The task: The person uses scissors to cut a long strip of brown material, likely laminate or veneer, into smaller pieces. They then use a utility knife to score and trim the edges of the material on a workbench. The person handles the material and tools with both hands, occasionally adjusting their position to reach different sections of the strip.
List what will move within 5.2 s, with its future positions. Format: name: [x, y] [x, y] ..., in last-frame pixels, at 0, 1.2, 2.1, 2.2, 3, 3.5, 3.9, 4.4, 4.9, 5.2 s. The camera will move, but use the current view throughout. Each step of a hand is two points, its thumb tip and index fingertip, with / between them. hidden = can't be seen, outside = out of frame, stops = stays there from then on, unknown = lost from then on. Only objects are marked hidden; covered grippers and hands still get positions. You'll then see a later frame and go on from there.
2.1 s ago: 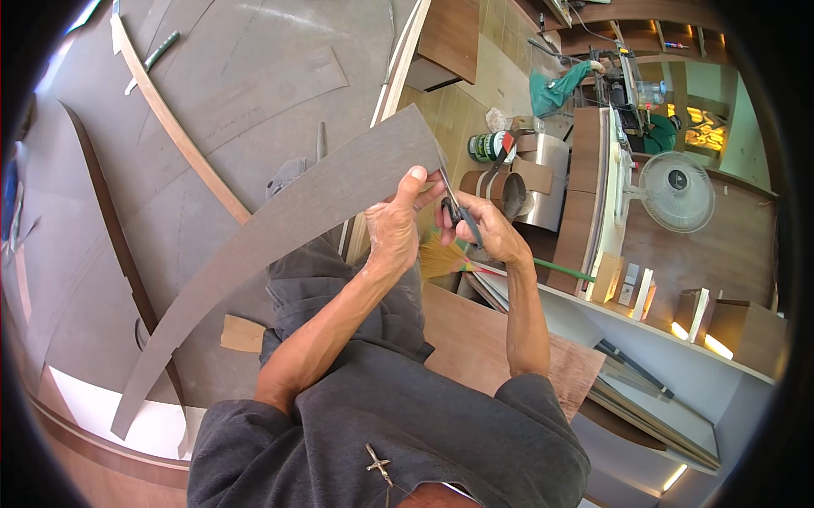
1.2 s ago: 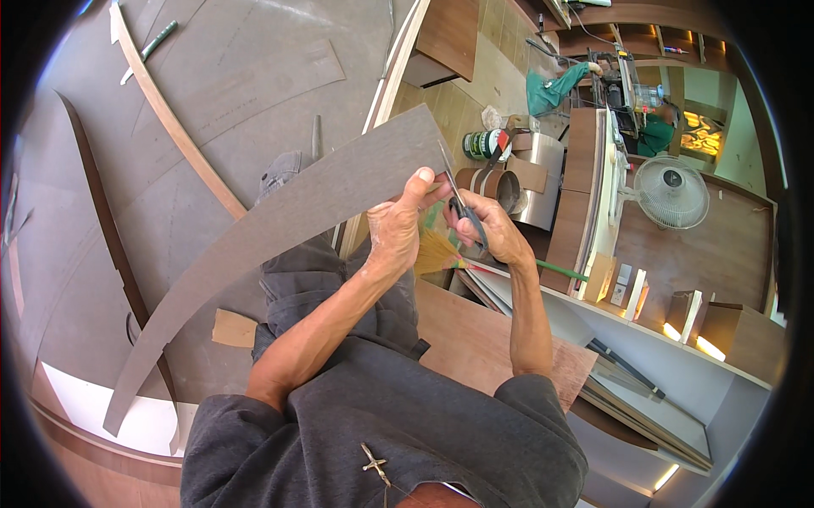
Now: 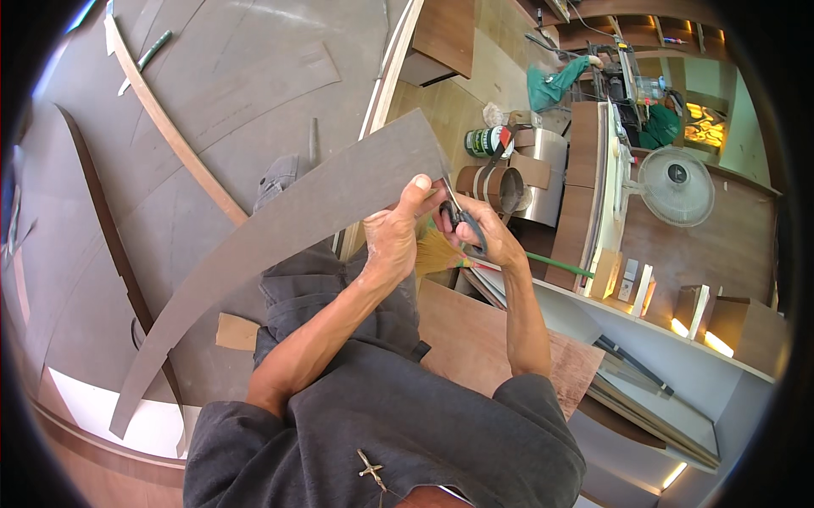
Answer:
long curved grey-brown laminate strip: [265, 237] [267, 238] [264, 240] [269, 239] [301, 230] [302, 232] [295, 214] [288, 215] [261, 291] [289, 314]
black-handled scissors: [457, 210] [452, 211] [463, 227] [453, 231] [414, 256] [425, 257] [439, 225] [455, 174] [512, 170] [488, 185]
left hand: [423, 178]/[421, 168] [421, 181]/[421, 171] [416, 182]/[419, 173] [413, 179]/[417, 172] [407, 181]/[418, 182] [409, 182]/[421, 182] [385, 155]/[388, 158] [351, 166]/[352, 169] [391, 200]/[373, 211] [414, 228]/[390, 228]
right hand: [461, 230]/[445, 224] [444, 230]/[449, 232] [473, 250]/[442, 242] [455, 241]/[436, 238] [406, 261]/[408, 271] [418, 259]/[416, 269] [437, 226]/[430, 233] [455, 179]/[451, 187] [526, 180]/[521, 181] [514, 196]/[503, 193]

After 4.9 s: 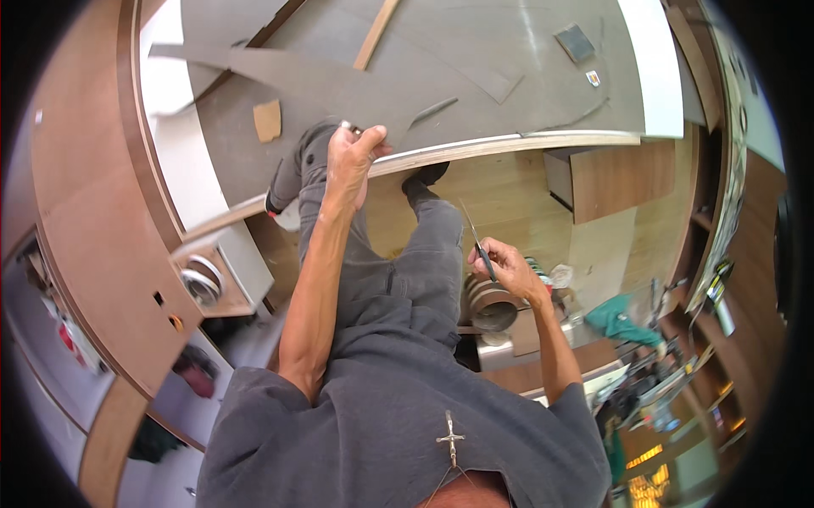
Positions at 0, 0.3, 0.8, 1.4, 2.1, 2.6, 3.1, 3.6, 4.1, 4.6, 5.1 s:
long curved grey-brown laminate strip: [290, 74] [296, 91] [325, 107] [366, 120] [366, 124] [364, 120] [363, 119] [365, 117] [368, 120] stops
black-handled scissors: [480, 246] [442, 210] [410, 202] [416, 204] [425, 207] [421, 204] [423, 199] [423, 195] [427, 198] [429, 201] [425, 204]
left hand: [383, 128]/[374, 128] [367, 146]/[365, 141] [359, 159]/[364, 154] [364, 165]/[373, 157] [373, 170]/[378, 165] [367, 164]/[379, 159] [364, 159]/[376, 154] [367, 154]/[378, 151] [368, 158]/[378, 155] [371, 161]/[382, 152] [363, 160]/[370, 160]
right hand: [476, 261]/[476, 263] [442, 232]/[447, 235] [411, 220]/[424, 226] [415, 223]/[429, 225] [423, 225]/[440, 227] [420, 221]/[436, 228] [421, 216]/[440, 222] [421, 212]/[441, 219] [424, 215]/[444, 221] [426, 220]/[446, 224] [423, 218]/[440, 228]

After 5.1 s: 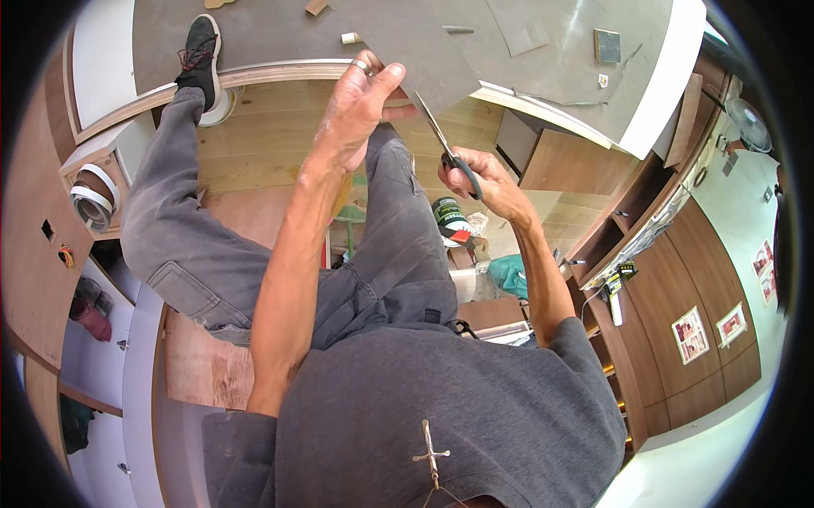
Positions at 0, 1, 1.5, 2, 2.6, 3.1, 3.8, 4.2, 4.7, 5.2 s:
long curved grey-brown laminate strip: [402, 23] [401, 24] [389, 23] [350, 3] outside outside stops
black-handled scissors: [449, 152] [492, 138] [487, 111] [522, 104] [503, 81] [508, 69] [408, 33] [465, 342] [682, 220] hidden
left hand: [402, 69]/[403, 71] [410, 63]/[408, 68] [416, 60]/[413, 64] [426, 56]/[424, 57] [441, 49]/[430, 48] [490, 58]/[489, 43] [358, 5]/[377, 1] outside [353, 19]/[367, 12] outside
right hand: [448, 173]/[454, 185] [462, 156]/[463, 138] [440, 116]/[481, 98] [486, 102]/[499, 91] [487, 78]/[499, 74] [499, 67]/[500, 69] [392, 40]/[396, 41] [475, 356]/[481, 338] [675, 226]/[663, 201] unknown

